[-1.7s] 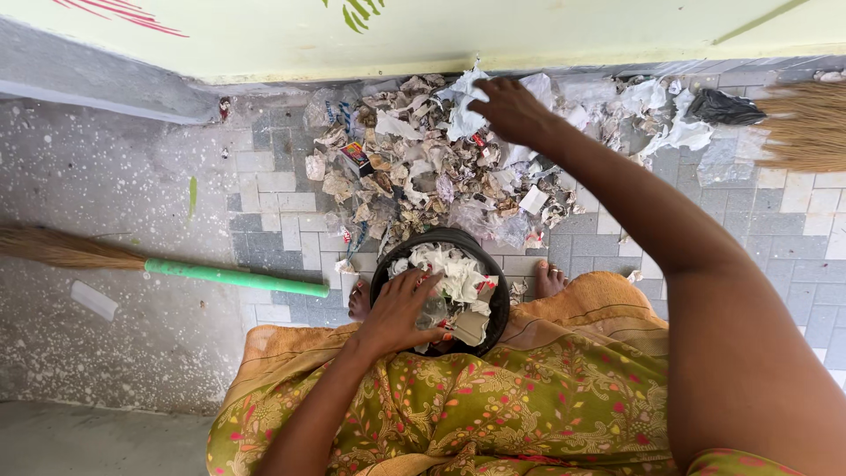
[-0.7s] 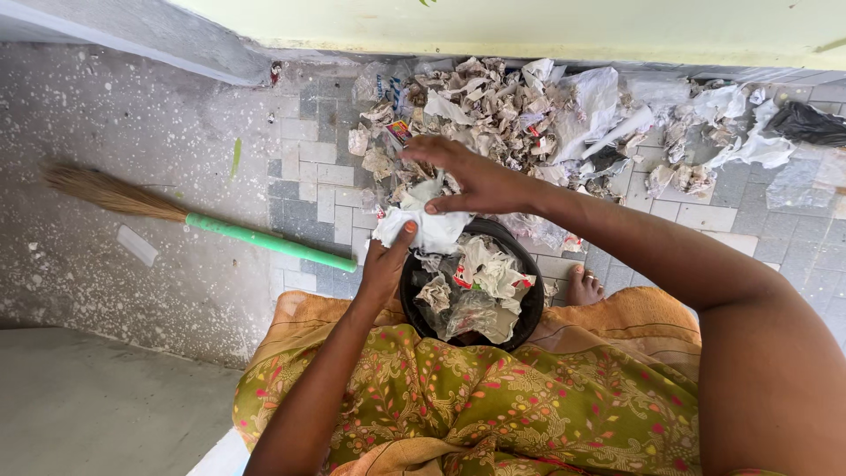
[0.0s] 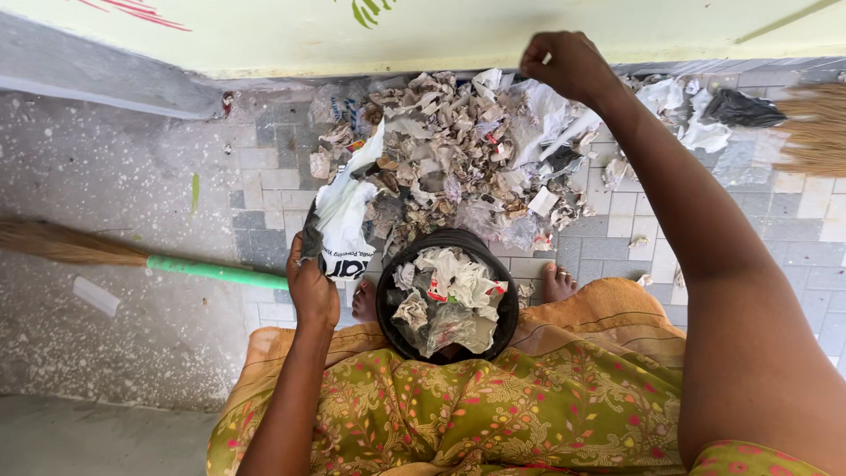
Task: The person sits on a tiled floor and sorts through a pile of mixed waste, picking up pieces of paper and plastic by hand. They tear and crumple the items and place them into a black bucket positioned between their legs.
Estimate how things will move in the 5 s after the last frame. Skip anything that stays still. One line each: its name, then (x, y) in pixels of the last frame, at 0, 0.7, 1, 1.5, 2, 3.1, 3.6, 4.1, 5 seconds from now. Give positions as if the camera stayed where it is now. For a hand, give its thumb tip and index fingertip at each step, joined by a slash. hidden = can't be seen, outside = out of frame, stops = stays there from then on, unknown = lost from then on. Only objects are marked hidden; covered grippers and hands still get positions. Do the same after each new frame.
white plastic wrapper with black lettering: (344, 214) (392, 259) (401, 286) (404, 345) (375, 284) (431, 259) (482, 280) hidden hidden
white printed paper leaflet: (537, 119) (544, 127) (442, 179) (408, 311) (385, 400) (385, 400) (385, 400) (385, 400) (385, 256)
left hand: (320, 248)/(316, 228) (355, 251)/(356, 229) (369, 231)/(377, 222) (389, 305)/(397, 263) (332, 242)/(326, 226) (384, 234)/(374, 231) (460, 277)/(480, 256) (437, 308)/(476, 271) (440, 266)/(426, 249)
right hand: (525, 70)/(529, 65) (554, 96)/(546, 91) (504, 158)/(489, 120) (493, 402)/(461, 356) (418, 292)/(418, 220) (428, 258)/(433, 241) (487, 231)/(466, 239) (487, 206)/(470, 207) (473, 241)/(445, 215)

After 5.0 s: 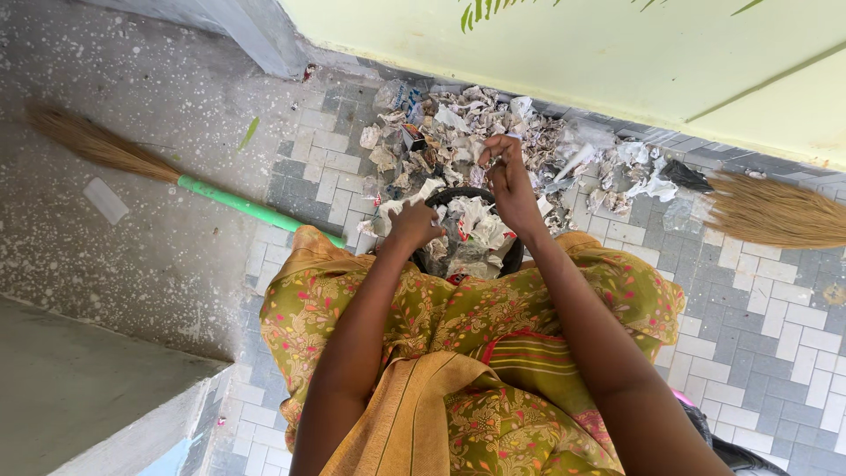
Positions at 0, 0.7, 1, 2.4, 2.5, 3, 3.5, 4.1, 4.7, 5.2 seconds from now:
white printed paper leaflet: (411, 204) (404, 185) (400, 187) (465, 177) (463, 185) (431, 185) (453, 183) (456, 191) (447, 184) (463, 191)
left hand: (443, 235)/(434, 223) (396, 199)/(380, 194) (395, 199)/(379, 191) (432, 203)/(440, 163) (444, 193)/(449, 177) (428, 172)/(426, 156) (433, 187)/(452, 153) (446, 202)/(437, 169) (442, 181)/(450, 169) (452, 195)/(457, 192)
right hand: (497, 174)/(486, 146) (480, 165)/(475, 174) (430, 218)/(435, 206) (479, 172)/(481, 150) (479, 178)/(478, 159) (468, 203)/(454, 194) (463, 190)/(471, 168) (469, 197)/(465, 178) (460, 192)/(462, 173) (459, 193)/(460, 170)

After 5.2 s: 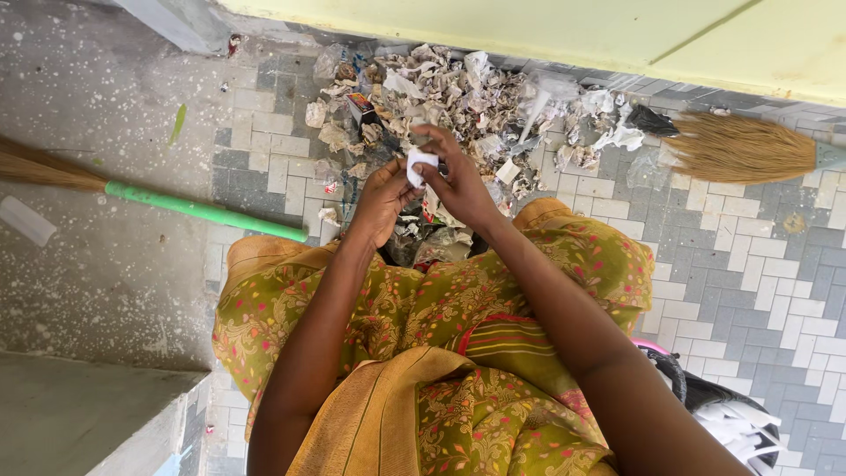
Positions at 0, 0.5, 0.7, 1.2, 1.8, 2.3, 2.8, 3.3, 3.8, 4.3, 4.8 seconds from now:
white printed paper leaflet: (420, 167) (416, 164) (471, 118) hidden hidden hidden hidden hidden hidden hidden hidden
small translucent plastic scrap: hidden hidden hidden hidden hidden hidden hidden hidden (392, 120) (395, 117) (389, 77)
left hand: (412, 168)/(418, 164) (401, 166)/(414, 170) (385, 160)/(404, 150) (316, 135)/(329, 128) (410, 235)/(392, 210) (415, 251)/(410, 222) (425, 249)/(410, 236) (409, 134)/(391, 109) (398, 132)/(383, 108) (399, 144)/(385, 119) (403, 133)/(378, 110)
right hand: (418, 168)/(416, 141) (411, 178)/(404, 154) (473, 114)/(460, 112) (470, 125)/(472, 159) (437, 261)/(417, 204) (431, 246)/(413, 203) (439, 261)/(424, 218) (421, 142)/(418, 126) (449, 122)/(448, 102) (441, 135)/(445, 120) (430, 82)/(421, 68)

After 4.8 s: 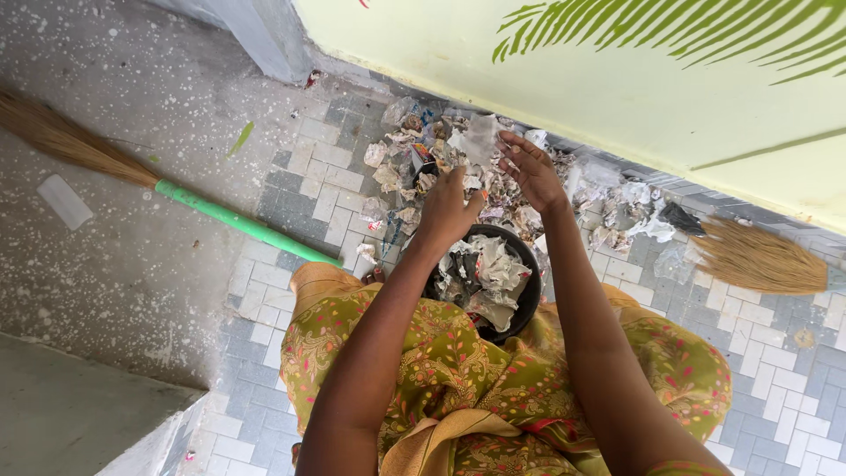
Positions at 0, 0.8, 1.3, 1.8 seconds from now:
small translucent plastic scrap: (478, 140) (525, 224) (498, 235) (520, 231)
left hand: (483, 192)/(462, 167) (513, 239)/(514, 211) (500, 239)/(499, 218) (512, 242)/(512, 230)
right hand: (513, 151)/(505, 137) (521, 242)/(554, 208) (514, 240)/(501, 242) (522, 237)/(527, 231)

